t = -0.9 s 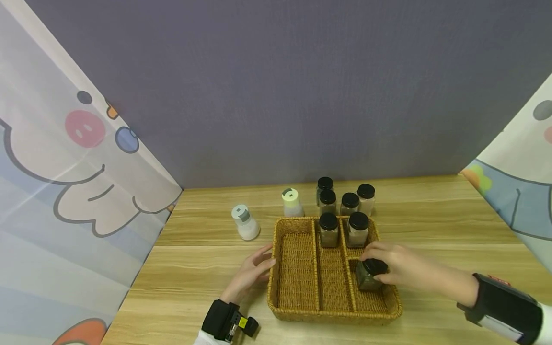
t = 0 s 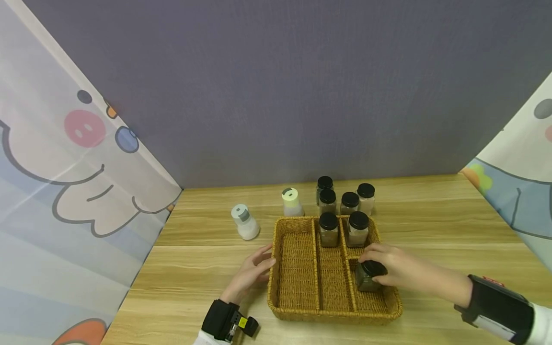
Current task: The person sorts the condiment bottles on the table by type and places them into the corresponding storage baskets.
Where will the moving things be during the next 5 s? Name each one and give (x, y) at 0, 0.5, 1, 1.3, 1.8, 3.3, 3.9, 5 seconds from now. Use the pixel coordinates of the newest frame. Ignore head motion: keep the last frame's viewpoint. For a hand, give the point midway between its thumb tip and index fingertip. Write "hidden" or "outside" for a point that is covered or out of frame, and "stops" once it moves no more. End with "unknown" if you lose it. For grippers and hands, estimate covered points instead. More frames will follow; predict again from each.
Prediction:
right hand: (370, 277) (369, 277) (367, 278) (363, 271) (369, 236) (370, 189) (366, 190) (363, 192)

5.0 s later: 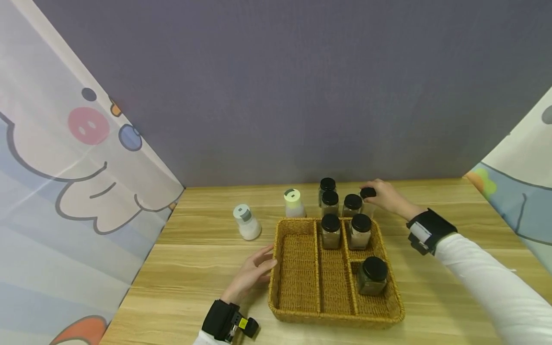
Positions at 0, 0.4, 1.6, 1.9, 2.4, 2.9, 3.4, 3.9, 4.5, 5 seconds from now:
black-lidded jar of pale powder: (367, 201) (370, 201) (383, 198) (386, 198) (391, 200) (391, 205) (391, 212) (389, 222) (380, 233) (375, 238)
right hand: (366, 194) (369, 194) (385, 188) (388, 187) (393, 188) (392, 194) (390, 202) (388, 212) (379, 225) (374, 231)

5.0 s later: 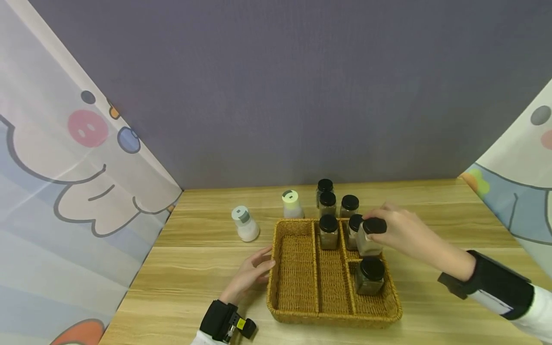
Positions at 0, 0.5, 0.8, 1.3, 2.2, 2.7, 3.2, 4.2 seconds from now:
black-lidded jar of pale powder: (371, 237) (366, 239) (364, 241) (361, 242) stops
right hand: (371, 230) (365, 235) (362, 237) (360, 240) (357, 246) stops

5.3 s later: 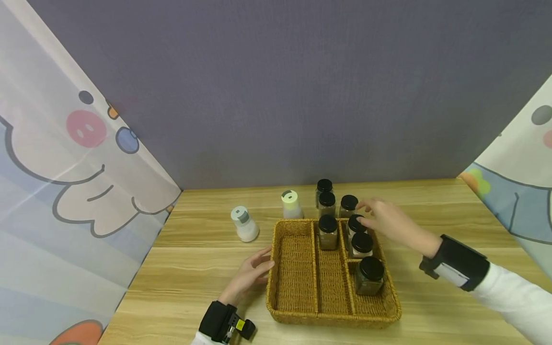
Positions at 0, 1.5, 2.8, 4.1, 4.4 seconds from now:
right hand: (361, 217) (348, 200) (346, 205) (347, 194) (346, 190)

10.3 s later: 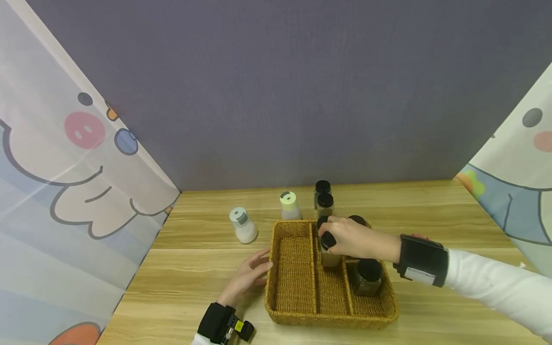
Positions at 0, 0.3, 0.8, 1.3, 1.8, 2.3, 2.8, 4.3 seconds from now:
right hand: (325, 249) (325, 251) (324, 253) (324, 255) (324, 256) (324, 255) (321, 246) (324, 195)

